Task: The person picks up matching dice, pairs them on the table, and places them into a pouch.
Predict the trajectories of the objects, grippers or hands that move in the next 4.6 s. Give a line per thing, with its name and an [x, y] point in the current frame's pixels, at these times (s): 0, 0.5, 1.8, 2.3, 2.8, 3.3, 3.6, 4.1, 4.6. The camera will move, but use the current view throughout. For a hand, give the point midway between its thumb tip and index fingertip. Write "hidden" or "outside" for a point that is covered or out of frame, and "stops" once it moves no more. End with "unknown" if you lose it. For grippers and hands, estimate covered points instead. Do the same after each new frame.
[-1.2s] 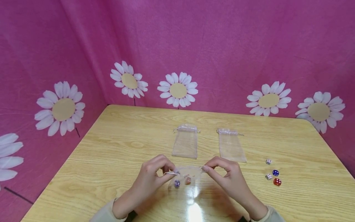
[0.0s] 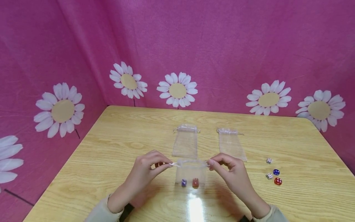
sheer drawstring pouch: [190, 175] [188, 169] [173, 164] [156, 154] [147, 148] [150, 144] stops
red die: [195, 183] [192, 178] [178, 171] [161, 163] [152, 158] [155, 156] stops
left hand: [174, 162] [166, 157] [144, 152] [127, 143] [121, 133] [129, 125] [133, 124] [133, 122] [150, 125]
right hand: [210, 160] [215, 154] [211, 152] [189, 141] [179, 135] [177, 129] [177, 128] [179, 125] [175, 137]

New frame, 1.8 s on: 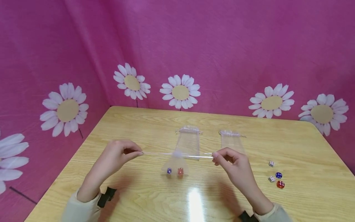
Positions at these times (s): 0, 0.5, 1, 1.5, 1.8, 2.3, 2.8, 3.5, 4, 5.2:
sheer drawstring pouch: [175, 165] [158, 155] [150, 149] [152, 144] stops
red die: [180, 171] [163, 164] [155, 159] [157, 156] stops
left hand: [147, 152] [130, 143] [124, 134] [132, 125] [136, 125] [136, 122] [153, 126] [187, 139] [193, 148] [190, 154]
right hand: [213, 154] [192, 143] [181, 136] [180, 131] [180, 129] [181, 126] [177, 138] [197, 159] [211, 166] [270, 161]

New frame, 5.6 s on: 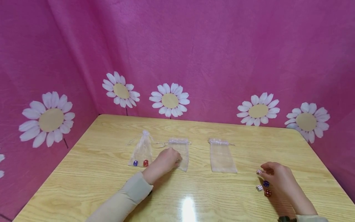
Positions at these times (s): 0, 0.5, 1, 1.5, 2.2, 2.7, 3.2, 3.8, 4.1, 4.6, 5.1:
white die: [259, 172] [259, 171] [251, 169] [232, 169] [201, 182] [192, 196] [189, 206] stops
right hand: [259, 168] [256, 169] [248, 166] [231, 166] [200, 181] [191, 194] [188, 204] [189, 206] [189, 206] [196, 190] [225, 182]

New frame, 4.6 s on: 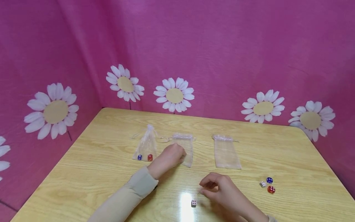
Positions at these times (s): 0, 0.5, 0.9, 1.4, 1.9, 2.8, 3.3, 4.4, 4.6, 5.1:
red die: [271, 189] [271, 189] [271, 189] [271, 189] [272, 188] [243, 186] [216, 191] [201, 203] stops
right hand: [201, 186] [230, 178] [257, 179] [269, 185] [268, 188] [241, 184] [215, 190] [200, 201] [201, 197] [203, 185]

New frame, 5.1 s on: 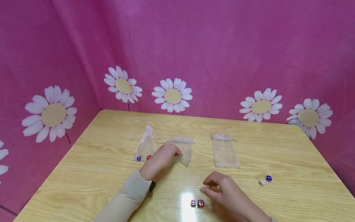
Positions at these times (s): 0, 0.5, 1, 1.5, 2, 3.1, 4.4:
sheer drawstring pouch: [183, 150] [186, 150] [192, 148] [199, 152] [204, 158] [201, 168] [195, 171]
left hand: [183, 155] [181, 152] [188, 147] [194, 150] [200, 160] [191, 141] [185, 156]
right hand: [202, 185] [206, 174] [208, 166] [210, 158] [211, 154] [210, 155] [207, 162]

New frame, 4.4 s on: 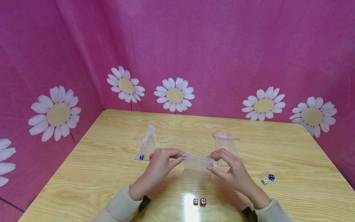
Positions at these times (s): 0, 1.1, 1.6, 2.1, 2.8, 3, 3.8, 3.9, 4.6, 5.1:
sheer drawstring pouch: [197, 170] [196, 167] [198, 164] [198, 162] [197, 163] [197, 163] [198, 164] [198, 164] [197, 164] [194, 164]
red die: [203, 202] [203, 202] [203, 202] [203, 202] [203, 202] [202, 201] [201, 192] [199, 188] [208, 165] [204, 162]
right hand: [209, 161] [206, 163] [211, 159] [216, 166] [202, 191] [202, 197] [201, 190] [201, 186] [210, 164] [205, 161]

